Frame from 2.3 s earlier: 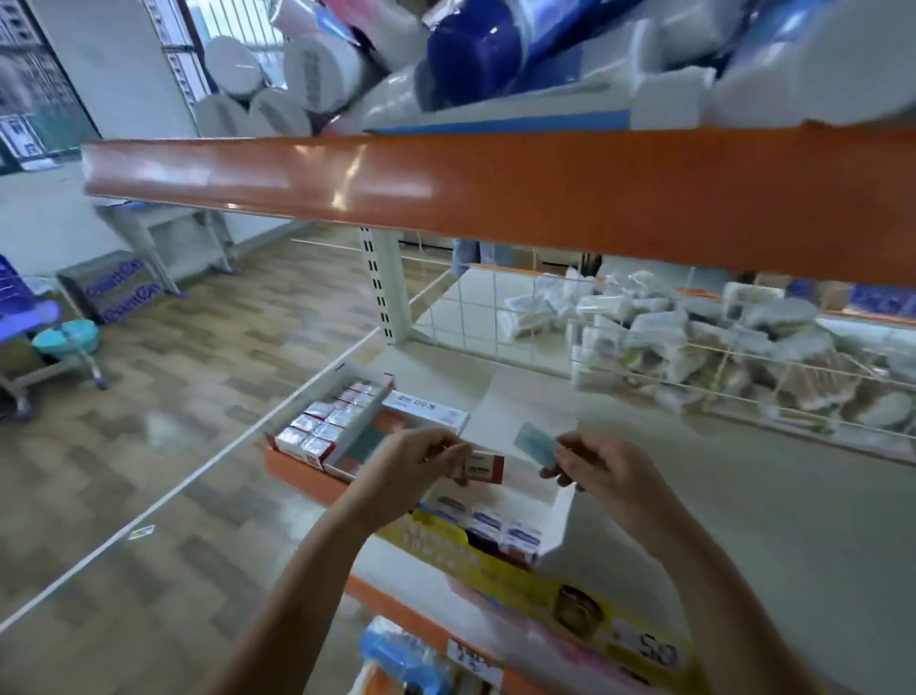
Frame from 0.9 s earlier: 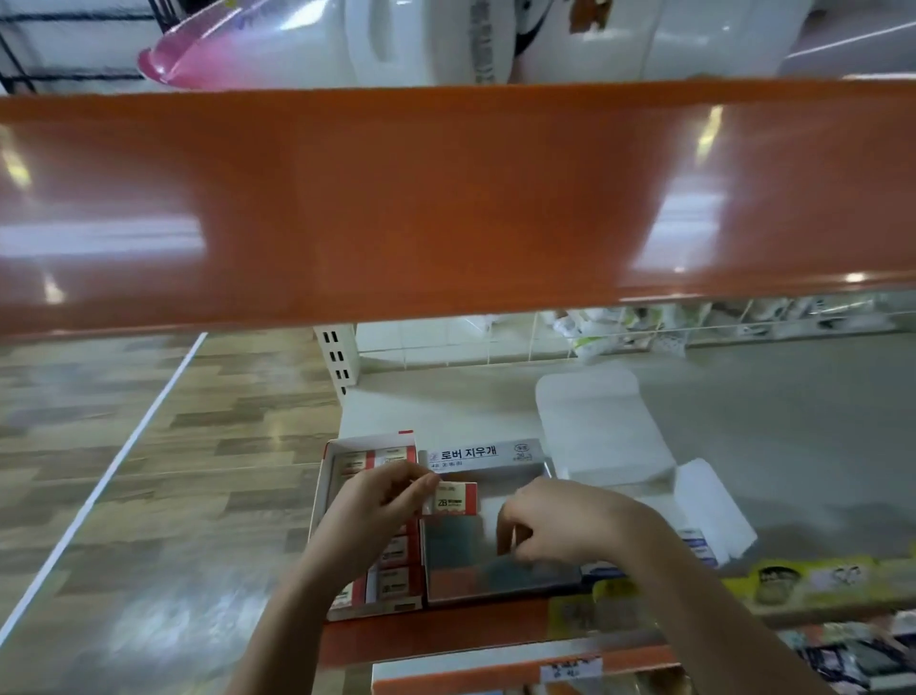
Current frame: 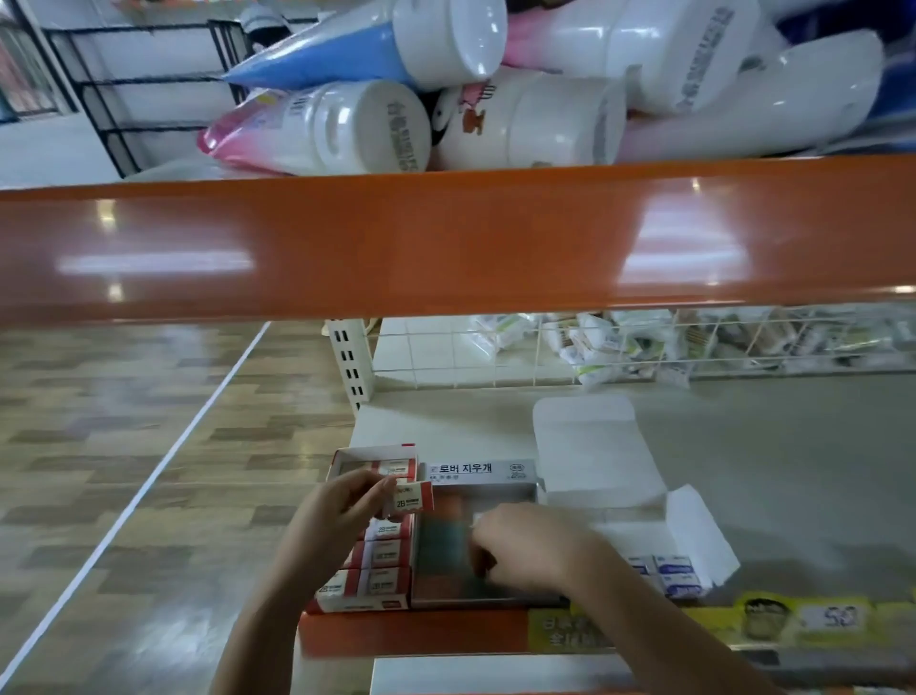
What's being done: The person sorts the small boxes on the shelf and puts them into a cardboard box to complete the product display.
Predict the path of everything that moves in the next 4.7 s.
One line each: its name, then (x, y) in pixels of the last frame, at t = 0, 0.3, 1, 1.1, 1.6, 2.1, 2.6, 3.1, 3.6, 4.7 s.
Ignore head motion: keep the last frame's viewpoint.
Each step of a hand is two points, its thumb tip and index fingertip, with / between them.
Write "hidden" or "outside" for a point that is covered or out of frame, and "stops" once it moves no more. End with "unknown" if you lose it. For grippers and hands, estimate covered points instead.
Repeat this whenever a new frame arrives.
red and white boxed eraser: (409, 497) (372, 498) (390, 476) (391, 477) hidden hidden hidden hidden hidden hidden
left hand: (390, 483)/(401, 492) (360, 480)/(362, 492) (392, 480)/(398, 478) (392, 483)/(398, 482) (451, 446)/(457, 440) (851, 572)/(845, 525) outside outside outside outside
right hand: (490, 563)/(480, 555) (432, 530)/(434, 523) (410, 513)/(412, 503) (409, 512)/(415, 501) (463, 483)/(466, 465) (856, 571)/(880, 524) outside outside outside outside

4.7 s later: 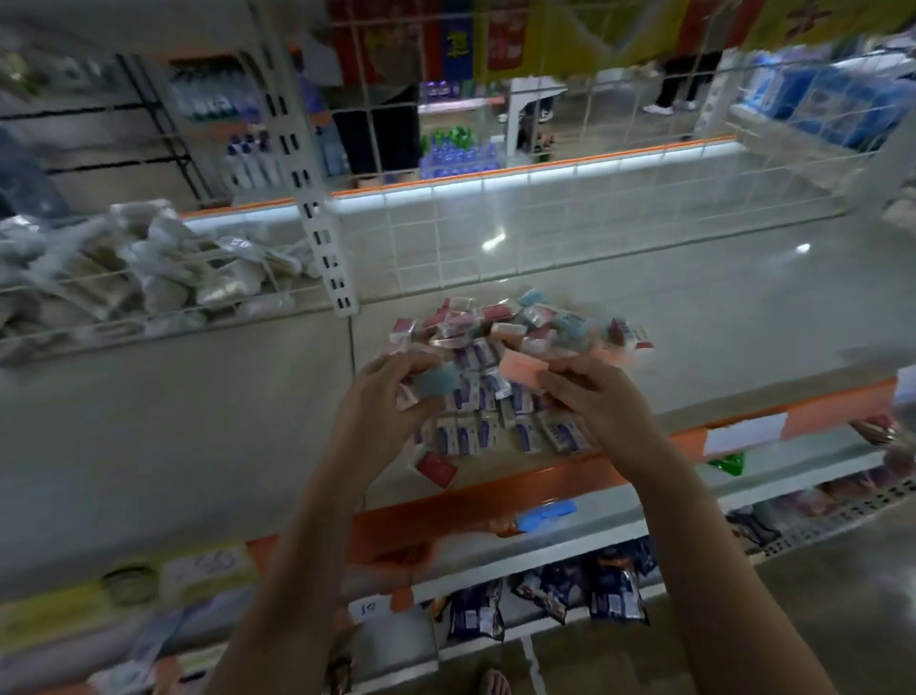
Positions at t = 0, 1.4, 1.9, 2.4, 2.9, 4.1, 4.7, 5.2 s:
teal eraser: (435, 381) outside outside outside outside hidden hidden hidden
orange eraser: (522, 370) outside outside outside outside stops
left hand: (437, 403)/(441, 362) outside outside outside outside outside outside outside
right hand: (537, 375)/(527, 370) outside outside outside outside outside outside outside

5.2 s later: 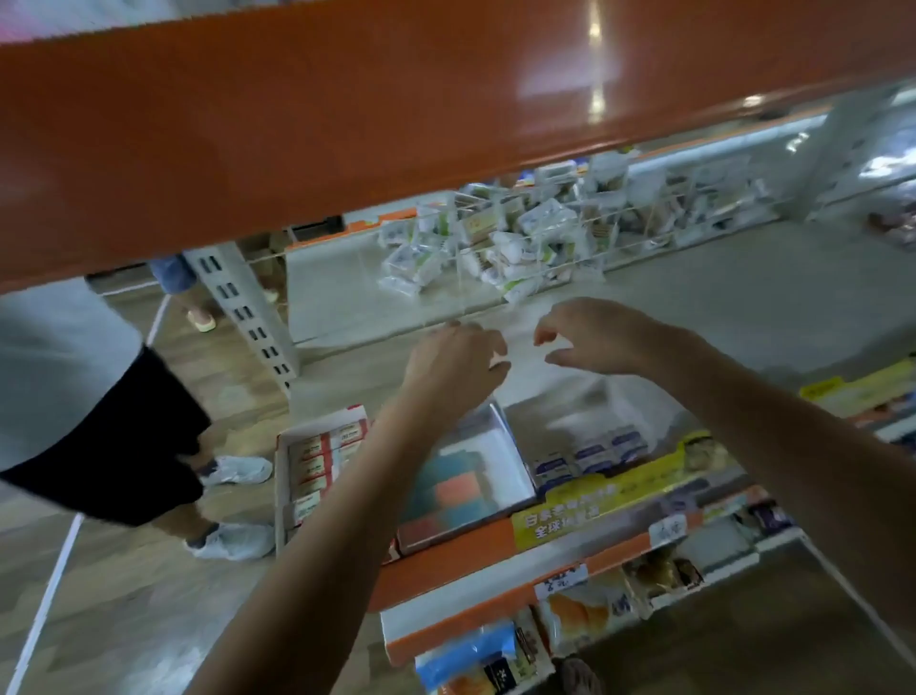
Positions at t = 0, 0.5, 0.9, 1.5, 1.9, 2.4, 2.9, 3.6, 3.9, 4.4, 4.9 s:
blue and white boxed eraser: hidden hidden hidden hidden hidden outside outside (655, 378) (567, 407) (527, 413) (524, 429)
blue and white boxed eraser: hidden hidden hidden hidden hidden outside outside (755, 333) (624, 360) (561, 408) (543, 445)
left hand: (508, 353)/(505, 342) (807, 334)/(784, 316) outside outside outside outside outside/(915, 226) (647, 396)/(646, 379) (564, 419)/(553, 403) (522, 422)/(513, 405) (515, 439)/(509, 425)
right hand: (540, 351)/(531, 335) (854, 345)/(843, 313) outside outside outside outside outside (726, 349)/(718, 333) (612, 374)/(600, 361) (556, 409)/(542, 404) (535, 440)/(521, 422)

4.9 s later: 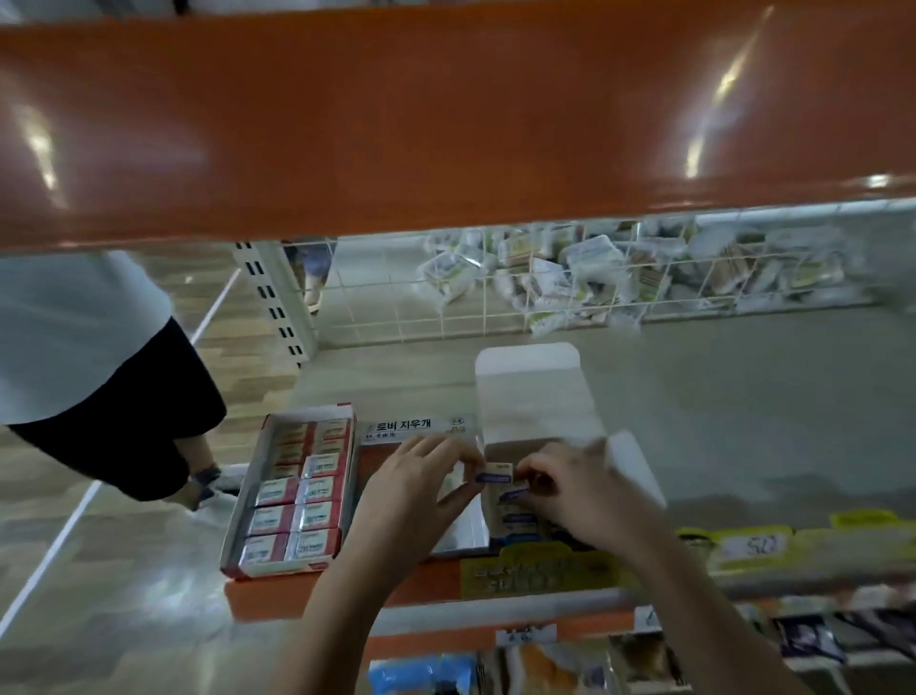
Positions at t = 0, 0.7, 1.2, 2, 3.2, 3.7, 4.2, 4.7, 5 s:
blue and white boxed eraser: (494, 474) (564, 475) (560, 494) hidden hidden hidden hidden hidden hidden
blue and white boxed eraser: (515, 496) (567, 515) hidden hidden hidden hidden hidden hidden hidden
left hand: (482, 482)/(480, 466) (558, 467)/(554, 454) (550, 478)/(553, 470) (573, 457)/(584, 463) outside outside outside outside outside
right hand: (509, 487)/(502, 464) (621, 445)/(607, 427) (627, 450)/(618, 426) (626, 468)/(620, 447) outside outside outside outside outside

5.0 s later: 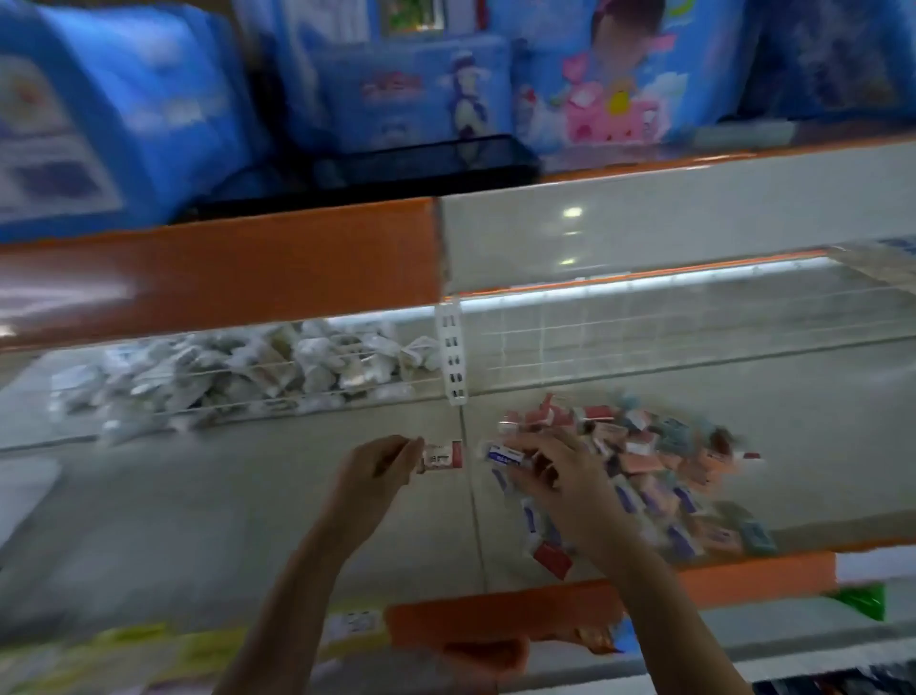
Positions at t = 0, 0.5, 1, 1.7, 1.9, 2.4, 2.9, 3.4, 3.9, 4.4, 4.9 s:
red and white boxed eraser: (442, 456) (64, 596) outside outside outside outside outside outside outside outside hidden
blue and white boxed eraser: (505, 457) (97, 573) outside outside outside outside outside hidden hidden hidden hidden
left hand: (418, 438)/(429, 474) (30, 591)/(18, 631) outside outside outside outside outside outside outside outside outside
right hand: (508, 466)/(504, 440) (136, 571)/(129, 551) outside outside outside outside outside outside outside outside outside

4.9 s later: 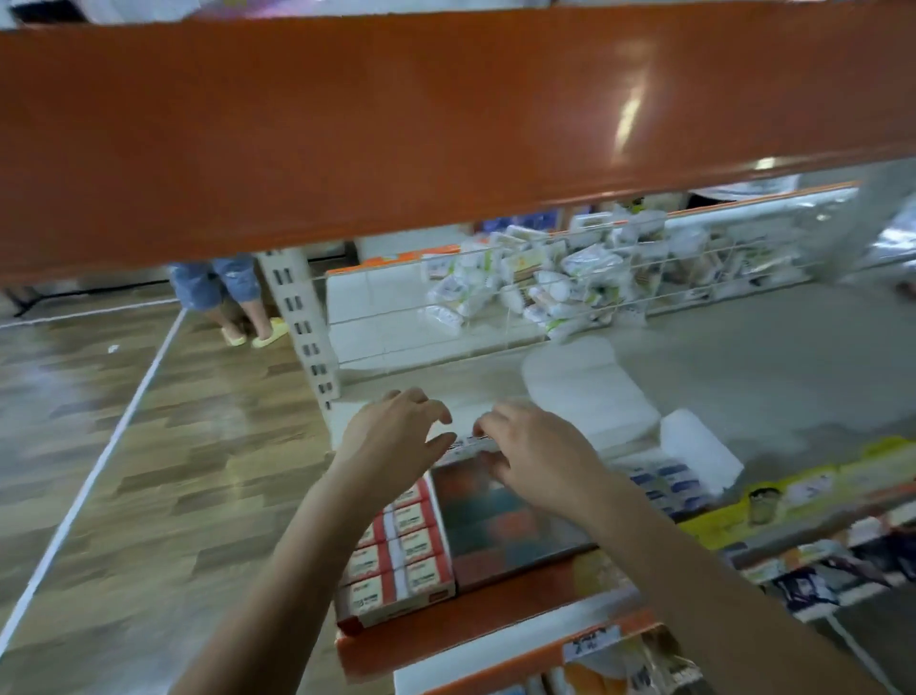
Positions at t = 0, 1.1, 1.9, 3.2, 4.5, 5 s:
blue and white boxed eraser: hidden hidden hidden (861, 462) (570, 443) (620, 440)
blue and white boxed eraser: hidden hidden hidden (897, 433) (590, 473) hidden
left hand: (461, 424)/(457, 407) outside outside (871, 474)/(852, 453) (576, 445)/(564, 425) (631, 432)/(621, 416)
right hand: (473, 441)/(470, 422) outside outside (906, 446)/(886, 425) (589, 464)/(568, 461) (645, 424)/(625, 415)

